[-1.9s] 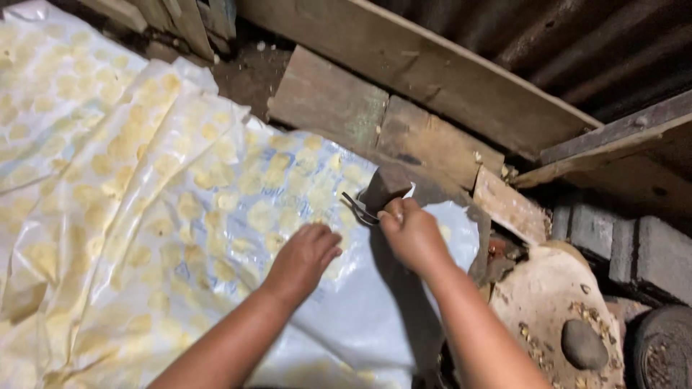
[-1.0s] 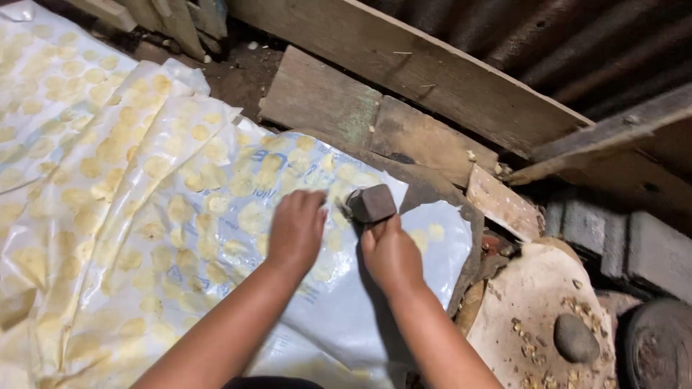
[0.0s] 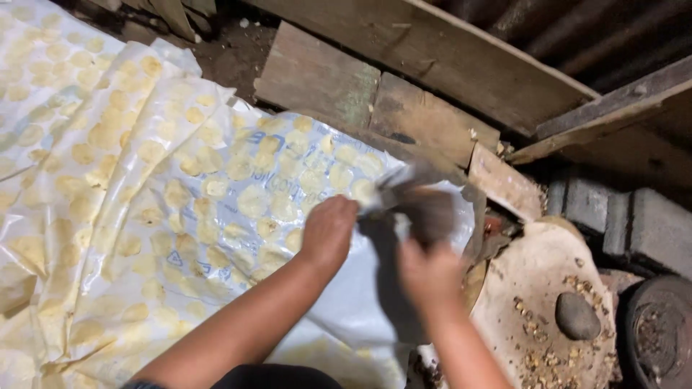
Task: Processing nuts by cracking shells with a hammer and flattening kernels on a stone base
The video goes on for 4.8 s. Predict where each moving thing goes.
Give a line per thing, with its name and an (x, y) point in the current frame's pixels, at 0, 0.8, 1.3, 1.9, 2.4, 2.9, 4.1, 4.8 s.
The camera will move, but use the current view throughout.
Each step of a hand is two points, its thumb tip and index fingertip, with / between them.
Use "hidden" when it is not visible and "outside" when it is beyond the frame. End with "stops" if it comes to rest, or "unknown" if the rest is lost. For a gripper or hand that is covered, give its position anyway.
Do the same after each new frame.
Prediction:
metal hammer with wooden handle: (419, 211) (418, 204) (429, 233) (412, 235) (412, 249) stops
round grey stone: (577, 317) (577, 317) (577, 317) (577, 317) (577, 317) (577, 317) (577, 317) (565, 339)
white plastic sheet with flattened yellow kernels: (292, 221) (291, 220) (288, 220) (402, 254) stops
left hand: (359, 217)/(355, 212) (318, 180)/(294, 146) (352, 365)/(373, 286) (303, 373)/(329, 356) unknown
right hand: (401, 240)/(417, 256) (404, 233)/(424, 238) (419, 259)/(440, 251) (408, 262)/(420, 255) (657, 348)/(657, 355) (653, 310)/(657, 322) (538, 339)/(538, 334) (574, 355)/(580, 332)

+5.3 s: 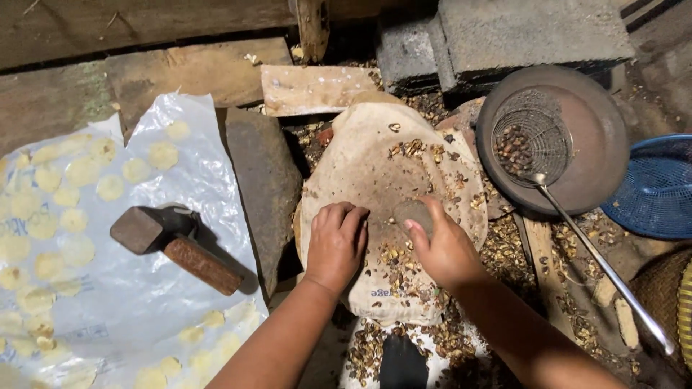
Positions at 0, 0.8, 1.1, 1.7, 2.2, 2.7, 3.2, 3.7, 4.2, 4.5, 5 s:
round grey stone: (413, 216) (402, 207) (396, 213) (385, 201) (368, 212) (369, 205) (370, 202) (377, 219) (374, 187) (388, 202) (373, 183)
left hand: (366, 224)/(366, 210) (355, 225)/(359, 207) (370, 221)/(361, 210) (351, 217)/(348, 211) (342, 226)/(344, 205) (347, 215)/(343, 209) (339, 227)/(340, 212) (351, 209)/(348, 204) (332, 232)/(337, 214) (343, 212)/(351, 190) (327, 216)/(326, 186)
right hand: (409, 226)/(415, 202) (397, 216)/(406, 190) (393, 222)/(394, 195) (382, 207)/(383, 182) (366, 221)/(364, 193) (368, 216)/(365, 194) (363, 225)/(363, 192) (381, 229)/(375, 202) (367, 208)/(370, 174) (389, 215)/(389, 186) (373, 196)/(374, 167)

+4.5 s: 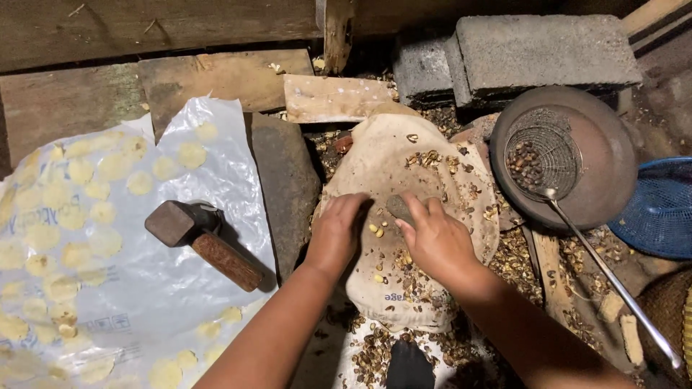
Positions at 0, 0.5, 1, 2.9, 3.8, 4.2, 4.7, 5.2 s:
round grey stone: (402, 209) (390, 189) (387, 197) hidden (424, 187) (395, 180) (397, 183) (439, 190)
left hand: (360, 216)/(368, 195) (345, 219)/(345, 190) (372, 223)/(365, 201) (373, 218)/(370, 212) (367, 209)/(370, 182) (370, 210)/(373, 178) (370, 211)/(376, 179) (343, 213)/(356, 195)
right hand: (404, 220)/(405, 193) (391, 201)/(392, 174) (387, 210)/(390, 180) (364, 77)/(370, 77) (417, 204)/(426, 170) (394, 191)/(395, 163) (397, 193)/(399, 171) (425, 245)/(416, 243)

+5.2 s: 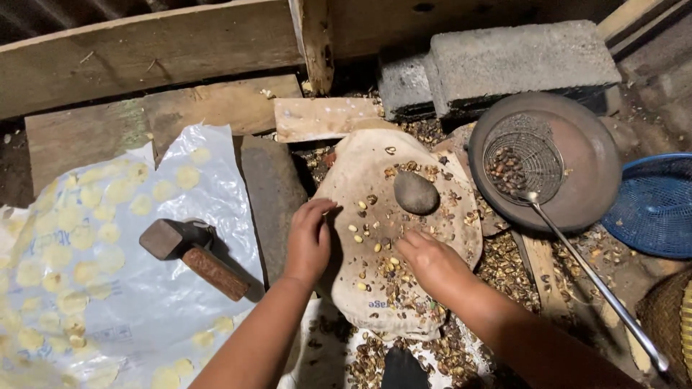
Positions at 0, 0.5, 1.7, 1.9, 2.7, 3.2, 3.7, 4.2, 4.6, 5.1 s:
metal hammer with wooden handle: (187, 250) (187, 250) (187, 250) (187, 250) (187, 250) (190, 244) (197, 120) (220, 168) (187, 151) (198, 181)
left hand: (325, 225)/(337, 206) (359, 301)/(369, 283) (355, 236)/(353, 229) (332, 231)/(333, 231) (105, 222)/(138, 207) (94, 248)/(116, 242) (208, 203)/(204, 198) (178, 217)/(178, 210) (206, 222)/(200, 217) (169, 223)/(164, 218)
right hand: (407, 252)/(400, 251) (401, 265)/(397, 259) (383, 255)/(376, 249) (367, 244)/(362, 241) (470, 301)/(474, 296) (195, 268)/(215, 255) (194, 170)/(205, 173) (212, 201)/(246, 199) (190, 190)/(206, 194) (193, 217)/(228, 212)

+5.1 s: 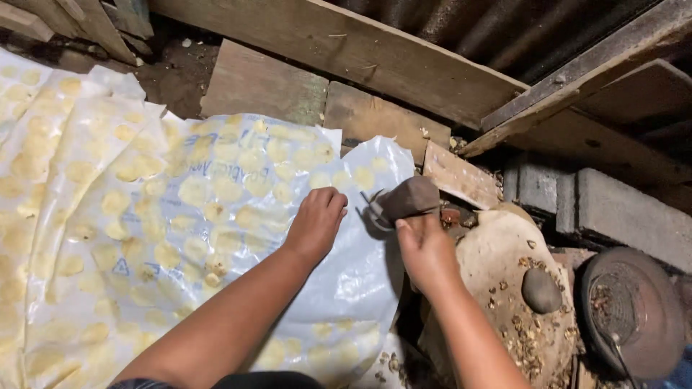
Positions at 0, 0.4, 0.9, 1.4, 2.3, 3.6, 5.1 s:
metal hammer with wooden handle: (410, 202) (395, 200) (477, 163) (407, 192) (390, 198) (337, 206) (330, 224)
white plastic sheet with flattened yellow kernels: (259, 232) (259, 232) (259, 232) (259, 232) (259, 232) (259, 232) (279, 222)
left hand: (346, 216)/(343, 209) (339, 217)/(336, 210) (371, 204)/(366, 198) (348, 208)/(346, 207) (328, 212)/(324, 203) (285, 228)/(287, 216) (231, 243)/(210, 198)
right hand: (398, 232)/(414, 239) (390, 225)/(407, 230) (445, 193)/(451, 197) (401, 208)/(415, 218) (367, 217)/(376, 232) (332, 233)/(353, 232) (377, 284)/(390, 274)

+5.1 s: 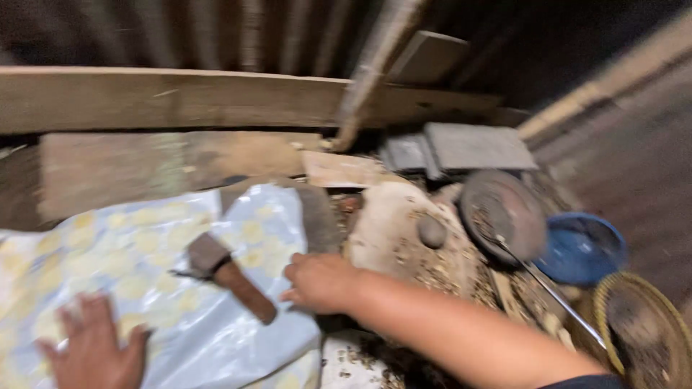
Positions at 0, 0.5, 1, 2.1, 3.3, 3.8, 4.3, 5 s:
round grey stone: (431, 232) (431, 232) (431, 232) (434, 229) (425, 257) (429, 246) (424, 243) (423, 252)
white plastic sheet with flattened yellow kernels: (173, 286) (220, 284) stops
right hand: (291, 294)/(301, 280) (483, 214)/(496, 217) (472, 209)/(473, 211) (430, 243)/(427, 218) (425, 262)/(424, 243) (424, 253)/(423, 235) (425, 254)/(420, 236) (423, 259)/(419, 239)

